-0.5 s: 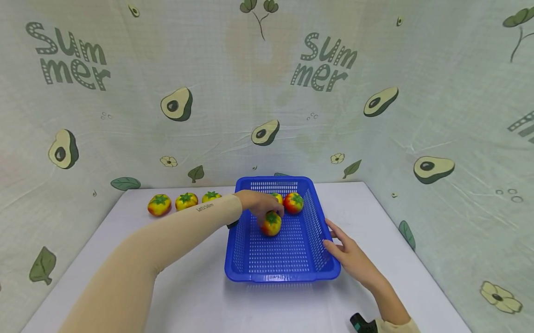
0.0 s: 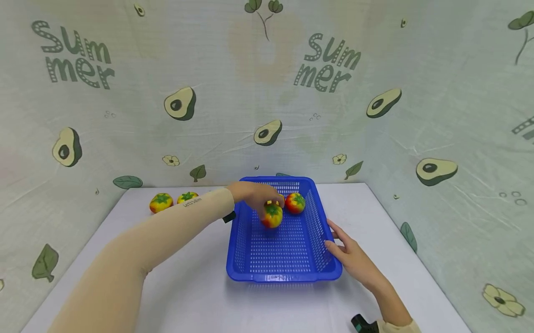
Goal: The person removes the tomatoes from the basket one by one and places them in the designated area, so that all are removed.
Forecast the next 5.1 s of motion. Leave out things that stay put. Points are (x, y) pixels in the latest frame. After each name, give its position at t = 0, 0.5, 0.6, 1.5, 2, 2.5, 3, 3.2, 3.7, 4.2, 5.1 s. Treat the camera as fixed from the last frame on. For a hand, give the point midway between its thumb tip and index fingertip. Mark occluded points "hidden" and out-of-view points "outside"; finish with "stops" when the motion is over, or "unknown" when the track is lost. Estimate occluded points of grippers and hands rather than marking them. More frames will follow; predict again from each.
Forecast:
red and yellow tomato: (272, 216) (257, 192) (251, 190) (213, 202) (207, 215) (208, 220) (207, 222) (207, 223) (207, 224) stops
left hand: (275, 215) (257, 192) (252, 190) (212, 201) (207, 215) (205, 221) (205, 222) (205, 223) (206, 225) (206, 225) (208, 208)

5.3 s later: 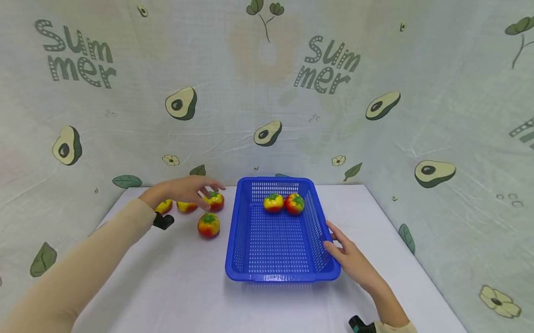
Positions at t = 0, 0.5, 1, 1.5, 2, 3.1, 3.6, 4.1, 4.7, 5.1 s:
red and yellow tomato: (274, 203) (274, 203) (274, 203) (274, 203) (274, 202) (274, 204) (262, 191) (243, 188) (221, 193) (205, 199)
left hand: (217, 200) (261, 189) (281, 197) (282, 199) (281, 202) (278, 206) (266, 195) (246, 191) (224, 196) (207, 201)

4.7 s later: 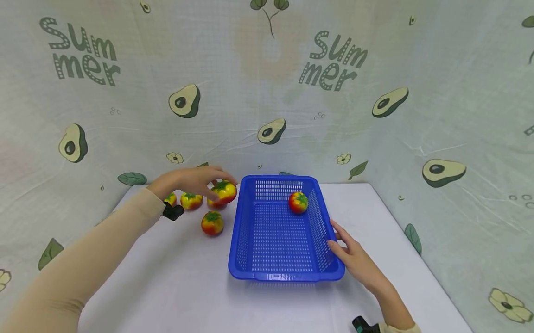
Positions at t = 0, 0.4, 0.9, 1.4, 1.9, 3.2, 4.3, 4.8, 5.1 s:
red and yellow tomato: (224, 191) (209, 197) (190, 204) (184, 216) (184, 221) stops
left hand: (227, 194) (211, 199) (193, 209) (185, 220) (185, 224) (186, 223) (243, 190) (285, 190) (298, 194)

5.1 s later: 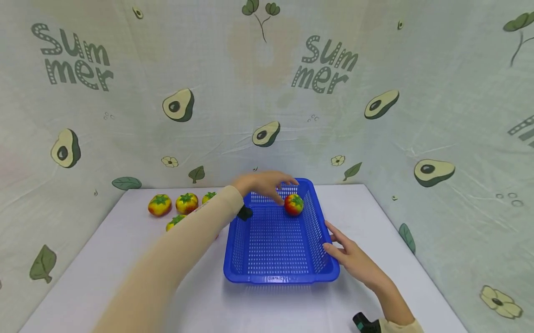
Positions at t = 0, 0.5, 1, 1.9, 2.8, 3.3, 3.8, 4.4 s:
red and yellow tomato: (294, 205) (294, 205) (294, 205) (291, 203) (249, 190) (214, 192) (183, 197) (154, 213)
left hand: (292, 195) (298, 200) (298, 203) (294, 204) (249, 192) (213, 194) (180, 198) (154, 213)

